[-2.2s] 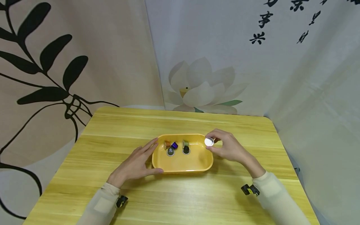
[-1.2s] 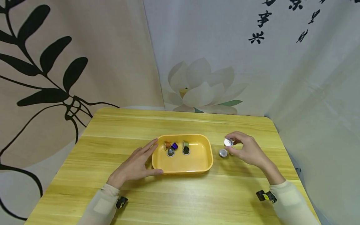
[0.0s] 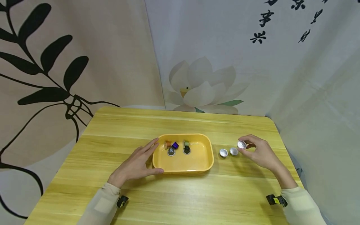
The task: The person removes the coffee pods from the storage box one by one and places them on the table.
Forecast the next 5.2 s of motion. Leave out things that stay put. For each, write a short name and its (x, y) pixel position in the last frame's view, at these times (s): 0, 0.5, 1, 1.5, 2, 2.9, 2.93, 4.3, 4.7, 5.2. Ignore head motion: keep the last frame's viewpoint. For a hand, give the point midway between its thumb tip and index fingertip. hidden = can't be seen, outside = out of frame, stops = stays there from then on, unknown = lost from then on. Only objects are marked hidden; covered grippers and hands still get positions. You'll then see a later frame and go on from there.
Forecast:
coffee pod with silver-white top: (241, 145) (245, 148) (245, 152) stops
right hand: (234, 146) (238, 148) (238, 152) (237, 153) (237, 154) (235, 152) (235, 152) (232, 149) (228, 144) (217, 142)

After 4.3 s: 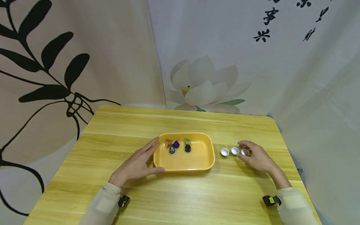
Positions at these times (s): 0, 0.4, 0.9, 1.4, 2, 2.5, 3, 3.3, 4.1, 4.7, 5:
right hand: (233, 148) (230, 144) (219, 141) (209, 141) (202, 142) (200, 142) (197, 142) (196, 143) (193, 145) (192, 144) (190, 144)

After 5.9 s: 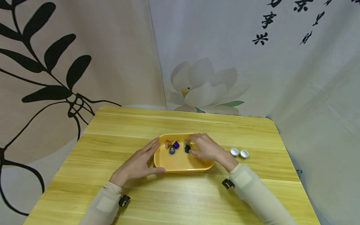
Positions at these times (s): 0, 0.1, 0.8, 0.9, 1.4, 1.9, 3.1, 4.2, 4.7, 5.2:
black coffee pod: (188, 149) (188, 149) (188, 151) (188, 151) (189, 152) (189, 150) (202, 147) (227, 142) (244, 143) (254, 148)
right hand: (185, 146) (184, 147) (183, 153) (183, 153) (184, 154) (183, 151) (194, 148) (222, 143) (237, 143) (247, 148)

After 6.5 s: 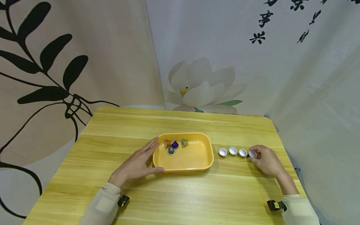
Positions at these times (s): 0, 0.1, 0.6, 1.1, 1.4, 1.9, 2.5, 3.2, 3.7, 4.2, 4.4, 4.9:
right hand: (245, 155) (245, 154) (245, 154) (243, 154) (242, 154) (241, 151) (241, 149) (237, 143) (232, 142) (228, 141) (226, 141) (224, 141)

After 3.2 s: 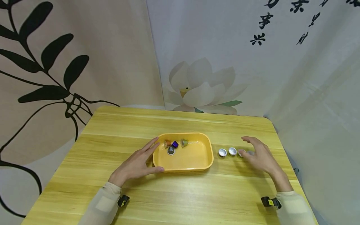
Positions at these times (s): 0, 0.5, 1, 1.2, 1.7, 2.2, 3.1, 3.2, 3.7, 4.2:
right hand: (237, 144) (232, 142) (228, 141) (226, 141) (223, 141) (215, 139) (195, 139) (194, 140) (188, 140) (183, 142)

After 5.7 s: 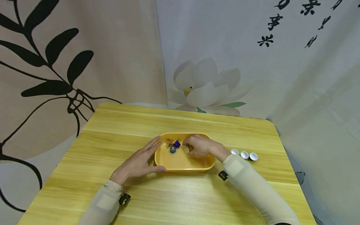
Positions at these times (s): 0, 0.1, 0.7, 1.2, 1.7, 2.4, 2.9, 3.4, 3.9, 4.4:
olive-gold coffee pod: (186, 148) (186, 149) (188, 150) (187, 150) (192, 145) (205, 146) (212, 149) (223, 149) (227, 153) (229, 159)
right hand: (182, 150) (182, 150) (182, 152) (183, 151) (186, 146) (200, 147) (207, 150) (218, 150) (221, 155) (223, 160)

